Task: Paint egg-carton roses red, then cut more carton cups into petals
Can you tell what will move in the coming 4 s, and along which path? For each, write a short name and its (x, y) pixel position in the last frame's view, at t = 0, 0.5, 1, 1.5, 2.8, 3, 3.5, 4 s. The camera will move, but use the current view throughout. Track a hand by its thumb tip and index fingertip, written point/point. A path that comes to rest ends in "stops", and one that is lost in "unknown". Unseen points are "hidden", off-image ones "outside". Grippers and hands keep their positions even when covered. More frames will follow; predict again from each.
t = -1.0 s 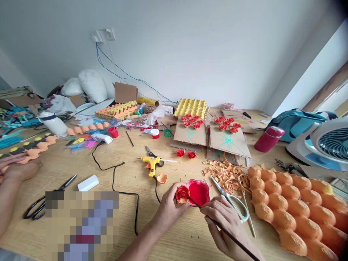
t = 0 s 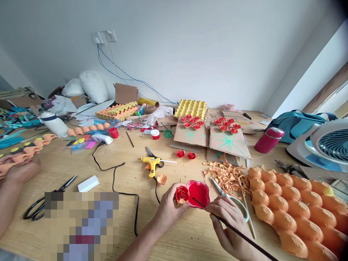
long dark paintbrush: (234, 229) (225, 211) (226, 207) (240, 225) (224, 228) (224, 229) (226, 230) (228, 230)
right hand: (215, 215)/(205, 214) (211, 208)/(207, 211) (212, 207)/(209, 211) (217, 211)/(210, 209) (214, 217)/(203, 214) stops

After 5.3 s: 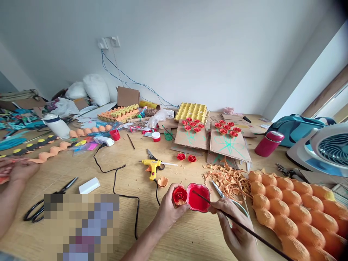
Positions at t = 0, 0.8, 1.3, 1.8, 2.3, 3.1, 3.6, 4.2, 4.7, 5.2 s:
long dark paintbrush: (238, 223) (234, 208) (230, 206) (228, 206) (231, 225) (220, 237) (224, 241) (225, 243) (224, 241) (226, 235)
left hand: (191, 204)/(183, 190) (187, 202)/(182, 186) (187, 201)/(182, 189) (188, 204)/(184, 190) (188, 205)/(185, 194) (189, 206)/(188, 194) stops
right hand: (219, 213)/(212, 209) (218, 207)/(215, 212) (216, 207)/(213, 212) (216, 208)/(214, 213) (215, 216)/(208, 215) (205, 222)/(194, 218) (207, 222)/(196, 219) (204, 221)/(197, 225) (204, 222)/(195, 223) (205, 221)/(199, 224)

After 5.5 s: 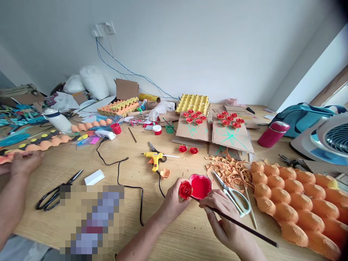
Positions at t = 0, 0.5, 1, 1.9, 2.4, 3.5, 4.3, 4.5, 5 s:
long dark paintbrush: (231, 219) (230, 223) (234, 223) (236, 222) (239, 217) (246, 208) (231, 220) stops
right hand: (208, 208)/(203, 211) (206, 209)/(198, 210) (213, 210)/(204, 211) (212, 210)/(205, 212) (216, 206)/(209, 208) (221, 199)/(216, 201) (214, 206)/(204, 203) stops

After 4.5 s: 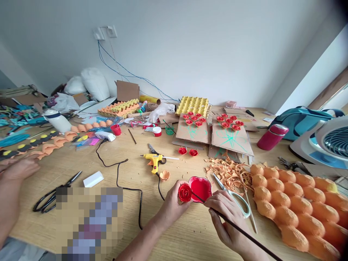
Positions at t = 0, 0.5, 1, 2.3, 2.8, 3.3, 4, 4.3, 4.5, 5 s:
red egg-carton rose: (185, 193) (185, 193) (185, 193) (185, 193) (184, 191) (185, 194) (194, 196) (191, 195) (179, 196) (162, 209)
long dark paintbrush: (233, 225) (232, 224) (231, 225) (242, 225) (242, 225) (239, 221) (243, 226) (236, 225) (227, 221) (212, 218)
left hand: (193, 199)/(190, 189) (193, 199)/(191, 189) (192, 199)/(191, 189) (189, 197)/(189, 188) (190, 197)/(188, 187) (186, 198)/(190, 188) (193, 201)/(192, 191) (192, 199)/(187, 184) (185, 208)/(181, 189) (164, 220)/(164, 202)
right hand: (212, 210)/(203, 207) (214, 210)/(203, 206) (213, 210)/(203, 207) (216, 209)/(209, 211) (214, 211)/(209, 213) (211, 210)/(206, 212) (212, 211)/(206, 212) (208, 210)/(202, 214) (195, 209)/(188, 212) (193, 215)/(186, 215)

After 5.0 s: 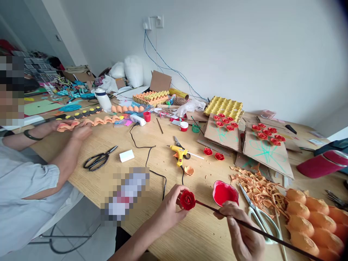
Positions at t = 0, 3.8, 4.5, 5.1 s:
red egg-carton rose: (187, 200) (200, 146) stops
long dark paintbrush: (253, 228) hidden (279, 225) (294, 242)
orange egg-carton cup: (189, 170) (189, 171) (194, 176) (195, 177)
left hand: (187, 210)/(190, 195) (190, 175)/(193, 168) (193, 182)/(199, 172) (194, 179)/(198, 170)

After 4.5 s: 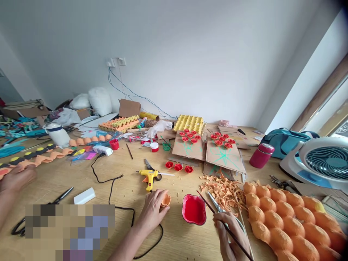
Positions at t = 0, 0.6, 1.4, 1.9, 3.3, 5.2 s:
long dark paintbrush: (225, 225) (239, 238) (269, 209) (266, 211) stops
dish of red paint: (194, 210) (194, 210) (194, 210) (194, 210) (198, 212) (162, 153)
left hand: (165, 206)/(170, 193) (165, 203)/(168, 191) (166, 201)/(166, 191) (166, 201)/(167, 192) (195, 231)/(206, 201) (163, 154)/(162, 150)
right hand: (219, 221)/(214, 221) (239, 239)/(234, 237) (270, 219)/(263, 211) (265, 220)/(261, 211) (238, 230)/(233, 221) unknown

